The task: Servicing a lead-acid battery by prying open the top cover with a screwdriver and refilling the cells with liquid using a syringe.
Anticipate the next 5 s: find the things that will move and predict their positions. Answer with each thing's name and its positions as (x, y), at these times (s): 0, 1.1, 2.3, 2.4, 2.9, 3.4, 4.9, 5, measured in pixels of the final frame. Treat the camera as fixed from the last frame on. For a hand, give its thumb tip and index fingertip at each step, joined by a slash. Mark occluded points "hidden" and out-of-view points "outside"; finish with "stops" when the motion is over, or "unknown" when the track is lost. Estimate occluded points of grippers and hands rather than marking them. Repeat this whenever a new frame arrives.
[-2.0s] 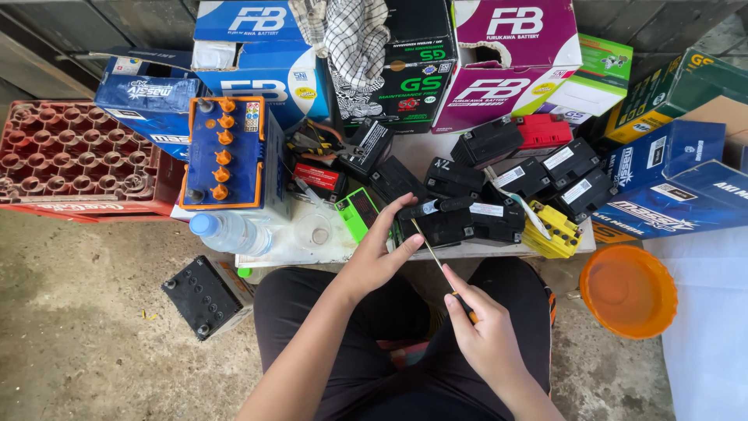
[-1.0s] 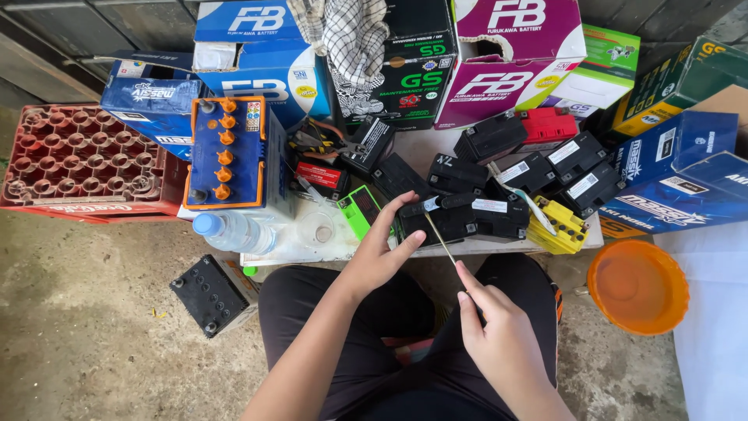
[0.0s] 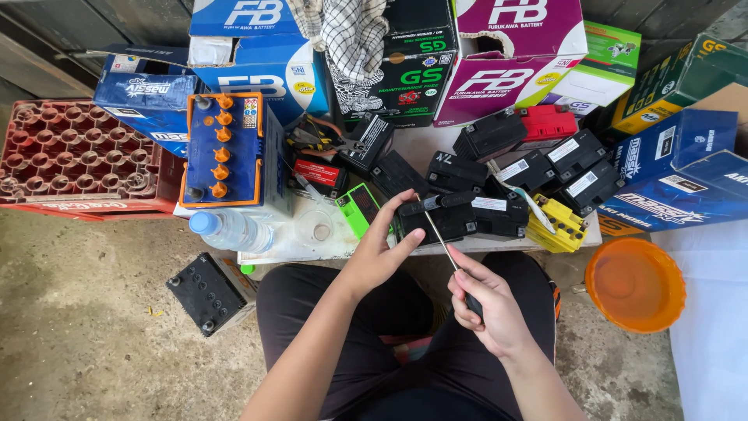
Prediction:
left hand: (420, 235)/(411, 194) (419, 235)/(410, 191) (425, 223)/(417, 192) (426, 218)/(419, 187) (424, 212)/(425, 190) (406, 232)/(401, 183) (425, 210)/(428, 187) (426, 209)/(429, 187)
right hand: (461, 275)/(447, 247) (456, 295)/(447, 259) (455, 282)/(442, 252) (457, 280)/(443, 251) (460, 278)/(443, 250) (467, 307)/(461, 272) (457, 276)/(442, 248) (460, 275)/(443, 247)

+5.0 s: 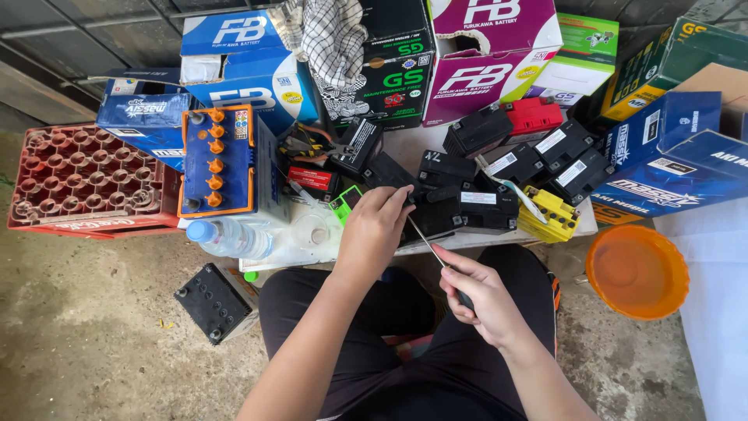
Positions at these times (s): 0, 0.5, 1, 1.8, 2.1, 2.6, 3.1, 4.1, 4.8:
screwdriver with orange and black handle: (443, 265) (448, 267) (434, 262) (430, 264) (435, 268) (459, 233) (451, 173) (410, 234) (434, 240)
black cell cap strip piece: (402, 204) (402, 204) (401, 206) (399, 202) (400, 209) (334, 175) (347, 206) (359, 215) (359, 215)
black cell cap strip piece: (443, 194) (443, 194) (443, 194) (443, 194) (443, 194) (443, 194) (443, 193) (387, 249) (347, 199)
left hand: (409, 209)/(410, 188) (391, 225)/(391, 181) (402, 247)/(391, 196) (406, 248)/(380, 190) (409, 221)/(405, 197) (345, 189)/(339, 168) (356, 212)/(351, 194) (381, 264)/(376, 230) (352, 202)/(348, 188)
right hand: (448, 272)/(432, 246) (457, 299)/(450, 266) (444, 295)/(434, 259) (431, 270)/(422, 244) (431, 275)/(423, 248) (451, 271)/(455, 238) (449, 203)/(451, 182) (403, 262)/(393, 253) (443, 273)/(428, 243)

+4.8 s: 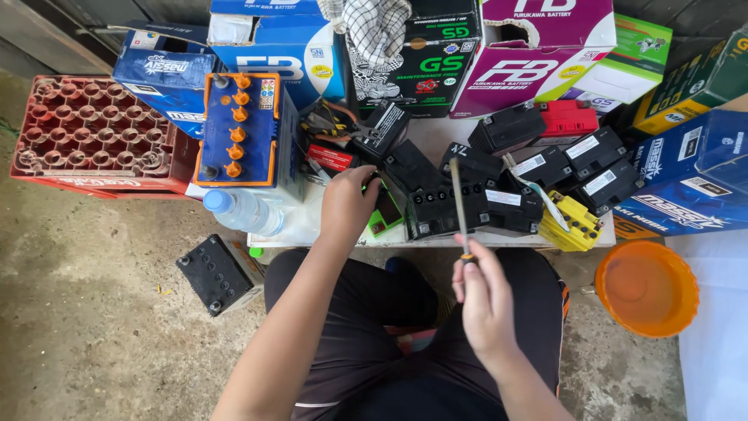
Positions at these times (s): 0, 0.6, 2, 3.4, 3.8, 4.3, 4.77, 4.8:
screwdriver with orange and black handle: (464, 234) (485, 160) (475, 171) stops
black lead-acid battery with red and white label: (446, 210) (446, 210) (457, 207) (653, 378) outside outside (706, 331) (705, 330)
left hand: (376, 185)/(373, 170) (379, 177)/(375, 160) (447, 246)/(422, 176) (612, 406)/(634, 327) outside outside/(722, 308) (740, 319)/(658, 304) (740, 318)/(657, 305)
right hand: (468, 268)/(455, 236) (491, 183)/(494, 167) (505, 217)/(482, 163) (601, 393)/(663, 334) outside outside (732, 328)/(717, 347) (730, 327)/(715, 347)

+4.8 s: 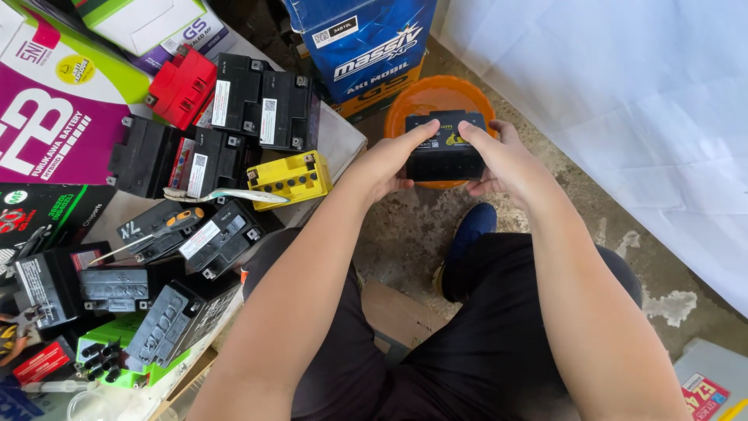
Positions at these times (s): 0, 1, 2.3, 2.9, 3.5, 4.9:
black lead-acid battery with red and white label: (444, 146) (441, 135) (473, 115) (488, 89) stops
left hand: (441, 119)/(416, 148) (435, 104)/(414, 133) (444, 150)/(447, 65) (461, 136)/(459, 44) (468, 141)/(458, 54) (469, 140)/(454, 49)
right hand: (458, 121)/(491, 127) (469, 169)/(493, 83) (465, 157)/(511, 85) (472, 138)/(553, 27) (525, 74)/(535, 33) (563, 61)/(531, 38)

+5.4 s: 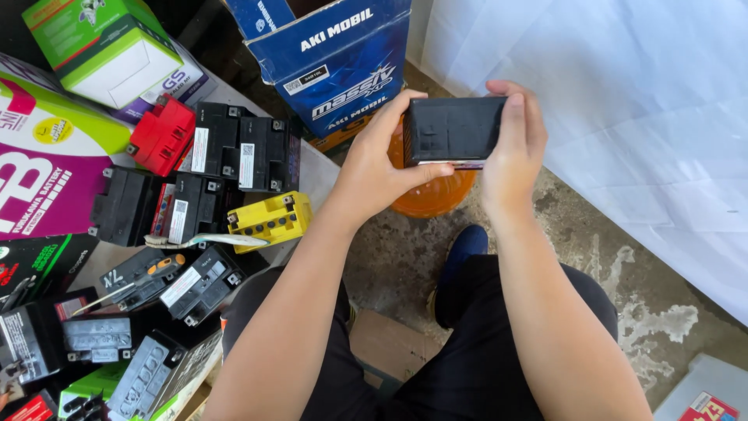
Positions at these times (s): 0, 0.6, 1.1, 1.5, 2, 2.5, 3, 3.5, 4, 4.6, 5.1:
black lead-acid battery with red and white label: (455, 131) (438, 134) (436, 127) (458, 144) (451, 137) (440, 125) (465, 144) (463, 142) (456, 149) (449, 142) (456, 144)
left hand: (453, 171)/(426, 95) (444, 124)/(419, 92) (412, 110)/(406, 86) (433, 127)/(431, 99) (423, 118)/(422, 94) (405, 106)/(407, 86) (433, 125)/(440, 106) (433, 121)/(439, 109) (435, 127)/(434, 112) (428, 119)/(432, 98) (432, 127)/(428, 84)
right hand: (520, 93)/(491, 86) (499, 98)/(477, 95) (626, 99)/(548, 51) (639, 98)/(563, 61) (577, 107)/(478, 76) (487, 116)/(481, 73) (517, 143)/(505, 99) (515, 127)/(504, 98) (524, 145)/(496, 109) (511, 132)/(487, 100) (527, 138)/(489, 101)

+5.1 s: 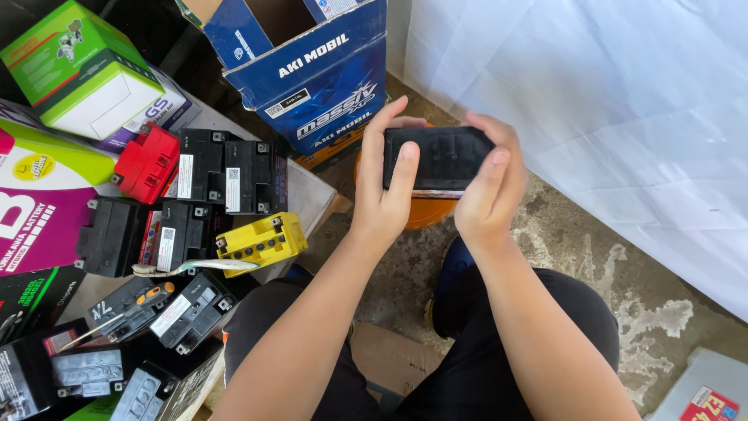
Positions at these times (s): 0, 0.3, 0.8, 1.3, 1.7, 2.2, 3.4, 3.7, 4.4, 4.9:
black lead-acid battery with red and white label: (436, 160) (432, 160) (432, 157) (431, 159) (437, 160) (446, 159) (437, 150) (439, 150) (421, 176) (433, 158)
left hand: (410, 144)/(405, 101) (406, 143)/(405, 104) (405, 138)/(405, 102) (399, 137)/(410, 105) (400, 137)/(414, 101) (409, 143)/(419, 98) (399, 134)/(414, 101) (400, 138)/(414, 102) (420, 118)/(398, 126) (411, 123)/(410, 140)
right hand: (506, 152)/(467, 115) (492, 146)/(464, 109) (498, 142)/(468, 106) (492, 146)/(463, 116) (502, 154)/(466, 116) (519, 159)/(480, 116) (499, 138)/(466, 108) (508, 145)/(472, 109) (454, 112)/(440, 121) (491, 135)/(463, 116)

